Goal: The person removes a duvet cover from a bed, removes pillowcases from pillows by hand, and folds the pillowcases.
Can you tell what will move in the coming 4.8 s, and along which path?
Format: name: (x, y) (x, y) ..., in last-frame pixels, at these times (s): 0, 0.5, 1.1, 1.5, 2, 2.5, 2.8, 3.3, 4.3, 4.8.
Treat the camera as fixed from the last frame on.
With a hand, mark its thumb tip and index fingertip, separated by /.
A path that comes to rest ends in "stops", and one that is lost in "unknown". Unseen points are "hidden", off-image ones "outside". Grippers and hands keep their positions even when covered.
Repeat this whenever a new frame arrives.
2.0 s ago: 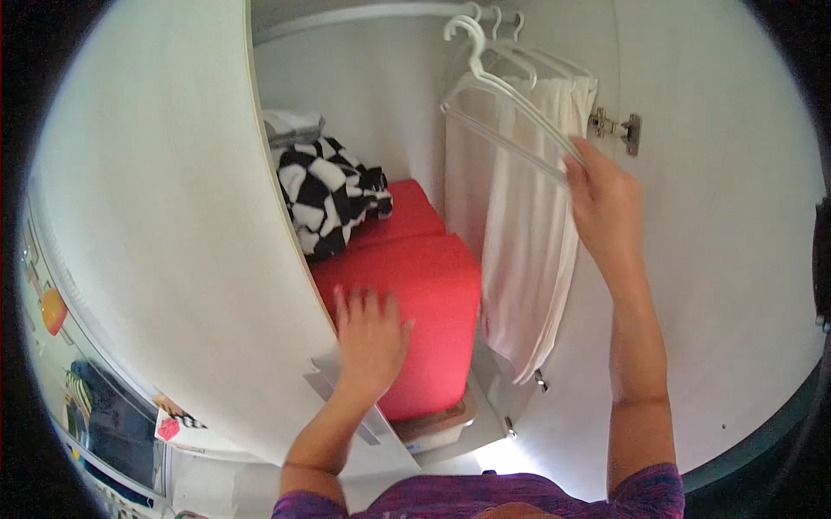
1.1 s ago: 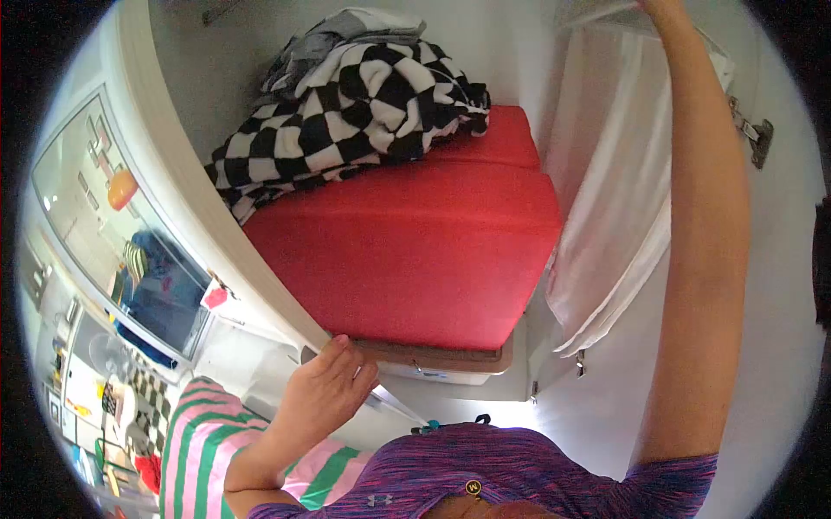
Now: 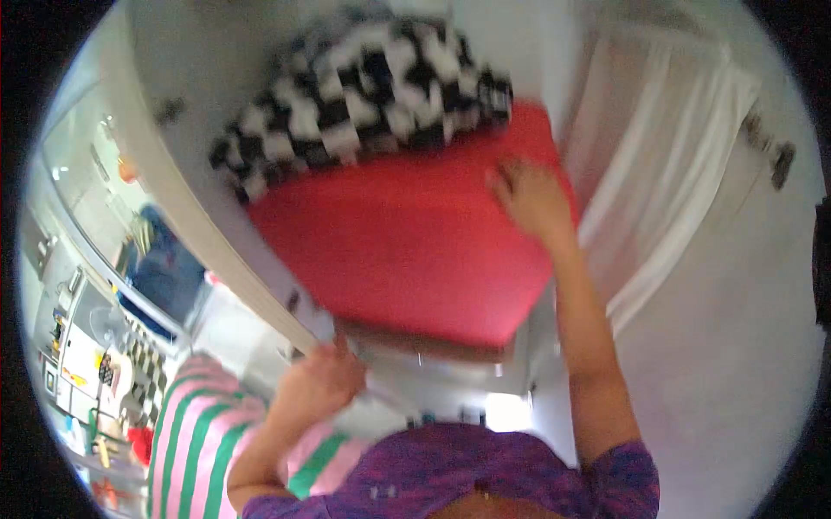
white wardrobe door with metal handle: (188, 227) (227, 133) (174, 240) (197, 259) (327, 271) (249, 283) stops
pink and green striped duvet cover: (208, 441) (208, 441) (208, 441) (208, 441) (208, 441) (208, 441) (208, 441) (208, 441) (185, 462) (145, 432)
left hand: (351, 373)/(347, 364) (373, 345)/(366, 344) (356, 368)/(345, 372) (369, 345)/(358, 350) (410, 315)/(414, 302) (178, 417)/(195, 403) (129, 410)/(140, 397) (112, 335)/(120, 329) (113, 356)/(116, 361) (232, 400)/(240, 397)
right hand: (493, 173)/(509, 167) (494, 179)/(505, 167) (496, 180)/(509, 170) (501, 179)/(512, 167) (512, 178)/(522, 163) (367, 394)/(360, 399) (228, 339)/(228, 334) (204, 277)/(207, 275) (187, 383)/(188, 383) (135, 336)/(138, 333)

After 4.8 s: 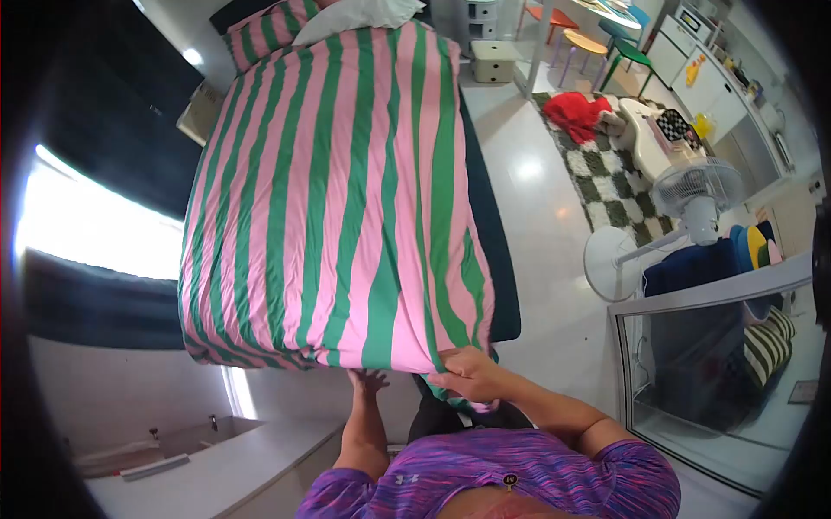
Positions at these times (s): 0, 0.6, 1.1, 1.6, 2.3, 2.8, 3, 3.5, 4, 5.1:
pink and green striped duvet cover: (331, 214) (307, 241) (239, 313) (232, 286) (234, 290) (261, 273) (303, 265) (335, 184) stops
left hand: (352, 356)/(368, 358) (266, 361)/(273, 346) (180, 298)/(174, 285) (287, 337)/(262, 330) (298, 322)/(285, 314) (199, 349)/(200, 342) (128, 403)/(132, 389) (388, 260)/(369, 246) (448, 235)/(426, 229) (459, 65)/(447, 70)
right hand: (435, 373)/(457, 374) (443, 359)/(457, 355) (450, 238)/(465, 228) (416, 300)/(394, 284) (578, 369)/(559, 333) (589, 356)/(582, 339) (531, 354)/(521, 338) (591, 340)/(585, 335) (626, 245)/(616, 249) outside

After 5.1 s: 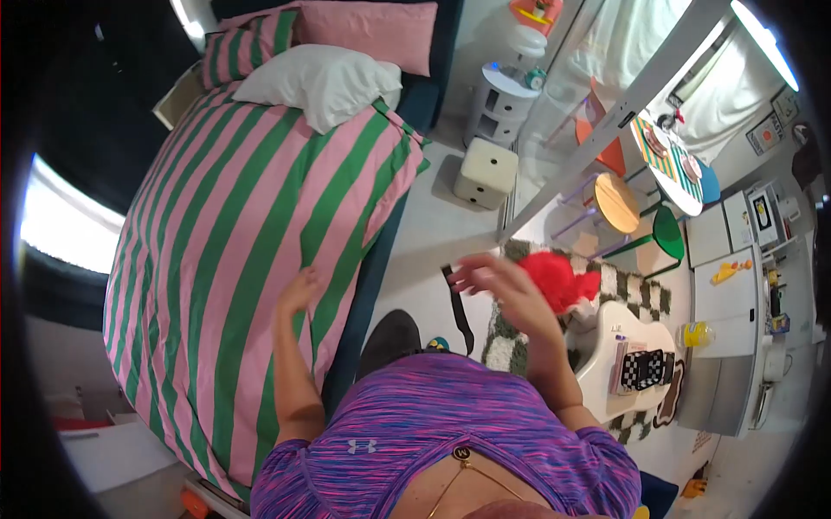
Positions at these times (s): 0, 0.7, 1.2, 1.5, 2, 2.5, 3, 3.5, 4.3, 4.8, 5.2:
plain white pillow: (322, 82) (339, 82) (461, 142) (455, 207) (570, 236) (558, 262) hidden hidden hidden hidden hidden
pink pillowcase: (367, 32) (367, 32) (367, 32) (367, 32) (367, 32) (367, 32) (367, 32) (346, 10) outside outside (286, 79)
white pillow with green logos: hidden hidden hidden hidden hidden hidden hidden (354, 26) (365, 22) outside (277, 103)
left hand: (320, 278)/(314, 266) (327, 78)/(329, 86) (423, 100)/(429, 97) (431, 160)/(429, 163) (446, 173)/(445, 167) (381, 163)/(377, 159) (346, 123)/(325, 109) (348, 124)/(326, 106) (372, 15)/(368, 13) outside (329, 78)/(320, 76)
right hand: (482, 268)/(460, 263) (465, 131)/(467, 137) (526, 136)/(518, 145) (518, 204)/(516, 214) (569, 230)/(576, 227) (593, 281)/(597, 280) (438, 87)/(436, 87) (398, 38)/(404, 42) (416, 32)/(412, 31) outside (345, 72)/(351, 79)

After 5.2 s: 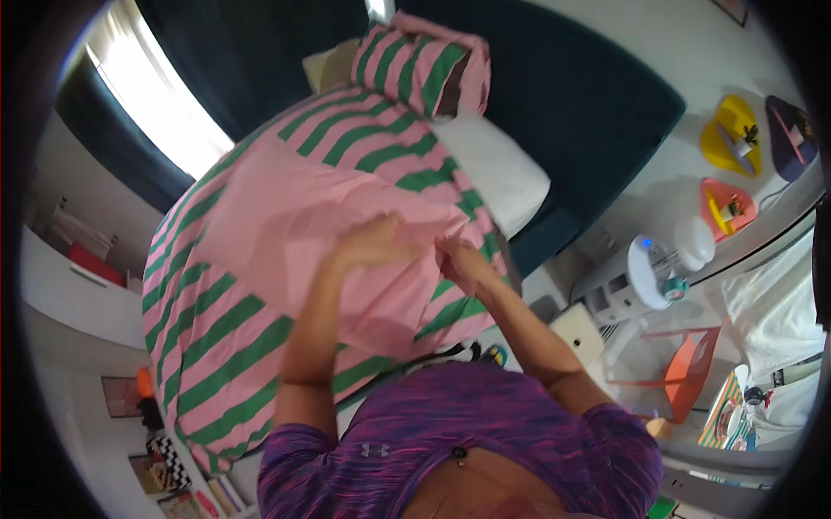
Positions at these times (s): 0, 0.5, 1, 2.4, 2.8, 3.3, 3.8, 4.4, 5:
pink pillowcase: (331, 240) (326, 249) (327, 249) (385, 255) (322, 237) (337, 270) (335, 268) (330, 307) (338, 292)
white pillow with green logos: (331, 240) (363, 301) (354, 268) (308, 173) (228, 142) (271, 195) (300, 208) (264, 230) (257, 221)
left hand: (405, 241)/(402, 223) (329, 278)/(322, 262) (278, 229)/(278, 209) (228, 130)/(229, 122) (106, 133)/(126, 122) (225, 185)/(224, 181) (190, 198)/(206, 189) (132, 289)/(126, 255) (220, 183)/(212, 177)
right hand: (438, 230)/(437, 248) (386, 276)/(391, 273) (349, 179)/(364, 155) (253, 117)/(220, 109) (382, 189)/(349, 173) (285, 159)/(274, 102) (284, 241)/(262, 229) (232, 269)/(208, 261) (329, 254)/(318, 244)

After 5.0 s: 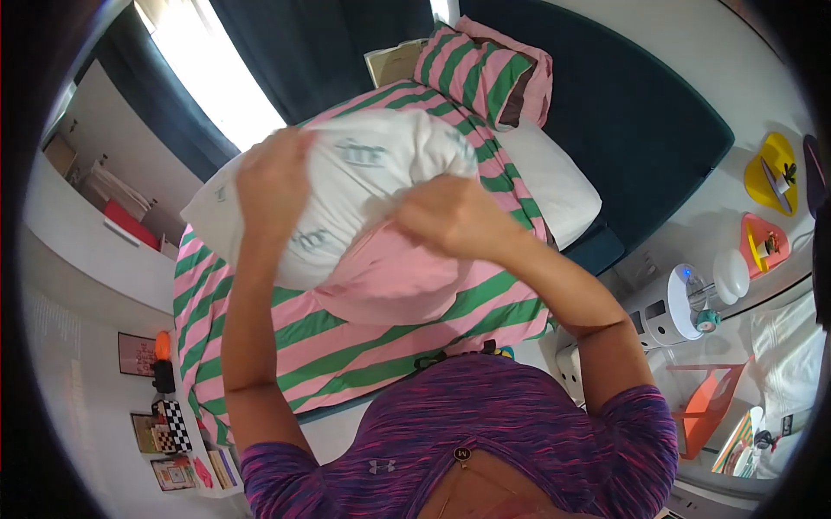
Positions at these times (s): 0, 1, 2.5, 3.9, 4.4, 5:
pink pillowcase: (396, 279) (366, 277) (417, 221) (385, 295) (405, 284) (328, 268)
white pillow with green logos: (344, 188) (470, 198) (634, 129) (606, 485) (539, 502) hidden
left hand: (311, 143)/(301, 137) (443, 275)/(450, 269) (233, 227)/(241, 220) (354, 157)/(353, 159) (406, 150)/(400, 151) (131, 122)/(131, 122)
right hand: (419, 232)/(412, 220) (402, 148)/(407, 122) unknown

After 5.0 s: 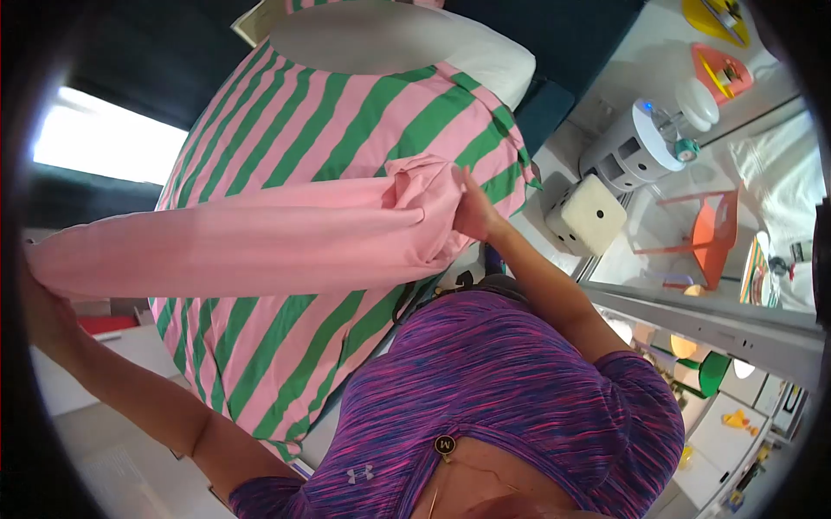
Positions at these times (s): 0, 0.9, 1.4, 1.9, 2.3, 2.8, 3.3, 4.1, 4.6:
pink pillowcase: (266, 240) (321, 212) (342, 183) (318, 155) (293, 276) (155, 133) (277, 157) (376, 219) (391, 209)
right hand: (463, 162)/(427, 173) (520, 216)/(516, 204) (595, 64)/(596, 48) (325, 196)/(320, 190) (404, 212)/(388, 198) (319, 10)/(324, 6) (362, 39)/(363, 34) (476, 214)/(469, 209) (446, 211)/(453, 212)

